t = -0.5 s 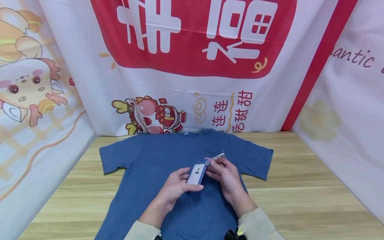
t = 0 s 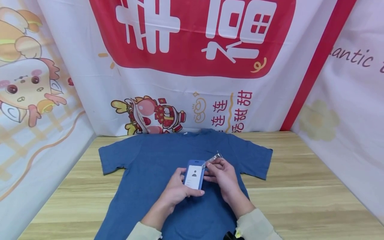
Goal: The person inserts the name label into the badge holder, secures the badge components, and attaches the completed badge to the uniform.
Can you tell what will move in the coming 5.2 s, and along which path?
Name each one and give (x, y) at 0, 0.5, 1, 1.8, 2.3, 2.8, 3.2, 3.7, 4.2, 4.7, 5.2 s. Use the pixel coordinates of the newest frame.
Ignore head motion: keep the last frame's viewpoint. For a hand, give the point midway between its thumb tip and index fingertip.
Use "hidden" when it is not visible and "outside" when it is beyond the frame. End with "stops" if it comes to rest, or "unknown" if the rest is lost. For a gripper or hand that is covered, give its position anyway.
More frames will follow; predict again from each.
blue badge holder: (194, 177) (195, 181) (198, 184) (200, 186) (201, 187) (199, 190) (197, 189) (199, 187) (200, 186) (200, 194) (199, 195)
metal badge clip with safety pin and clear strap: (213, 159) (213, 160) (214, 157) (212, 160) (211, 161) (205, 162) (201, 160) (200, 160) (200, 159) (192, 167) (191, 166)
left hand: (192, 179) (190, 173) (194, 174) (195, 175) (196, 176) (196, 178) (194, 176) (193, 174) (194, 173) (188, 163) (186, 163)
right hand: (205, 163) (205, 164) (209, 163) (207, 163) (207, 164) (202, 166) (197, 169) (196, 167) (196, 166) (190, 173) (188, 173)

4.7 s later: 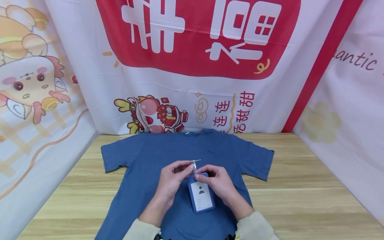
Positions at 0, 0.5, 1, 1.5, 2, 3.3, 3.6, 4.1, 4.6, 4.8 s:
right hand: (192, 173) (191, 173) (191, 172) (191, 172) (192, 174) (199, 162) stops

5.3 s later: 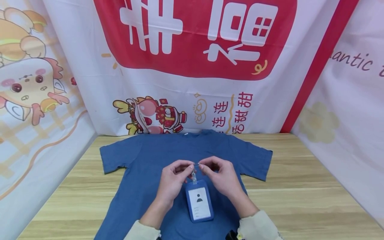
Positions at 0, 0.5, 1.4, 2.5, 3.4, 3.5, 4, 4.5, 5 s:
metal badge clip with safety pin and clear strap: (194, 172) (194, 172) (193, 175) (192, 177) (195, 176) (195, 176) (187, 173) stops
left hand: (190, 163) (191, 164) (191, 166) (191, 167) (191, 167) (191, 167) (183, 166) stops
right hand: (197, 164) (199, 164) (196, 166) (198, 164) (198, 165) (198, 165) (211, 153) stops

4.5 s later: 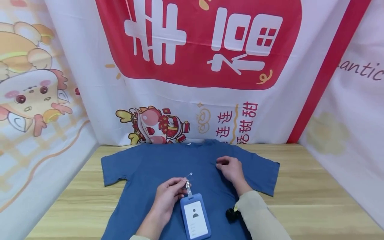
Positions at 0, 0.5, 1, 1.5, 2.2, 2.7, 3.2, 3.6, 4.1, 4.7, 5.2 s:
blue badge holder: (196, 217) (196, 217) (199, 208) (207, 190) stops
metal badge clip with safety pin and clear strap: (188, 185) (189, 185) (194, 177) (204, 166) stops
left hand: (184, 178) (186, 180) (188, 171) (198, 161) stops

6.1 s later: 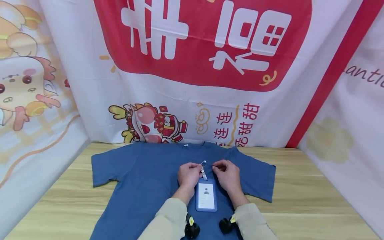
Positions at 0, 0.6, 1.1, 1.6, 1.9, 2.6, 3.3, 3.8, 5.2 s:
blue badge holder: (206, 195) (214, 196) (215, 195) (216, 194) (216, 194) (216, 193) (218, 195) stops

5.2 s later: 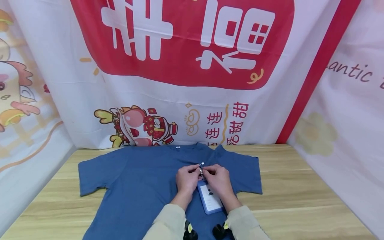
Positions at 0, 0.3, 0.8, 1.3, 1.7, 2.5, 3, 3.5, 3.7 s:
right hand: (200, 169) (199, 169) (199, 169) (199, 169) (199, 168) (197, 170) (195, 174) stops

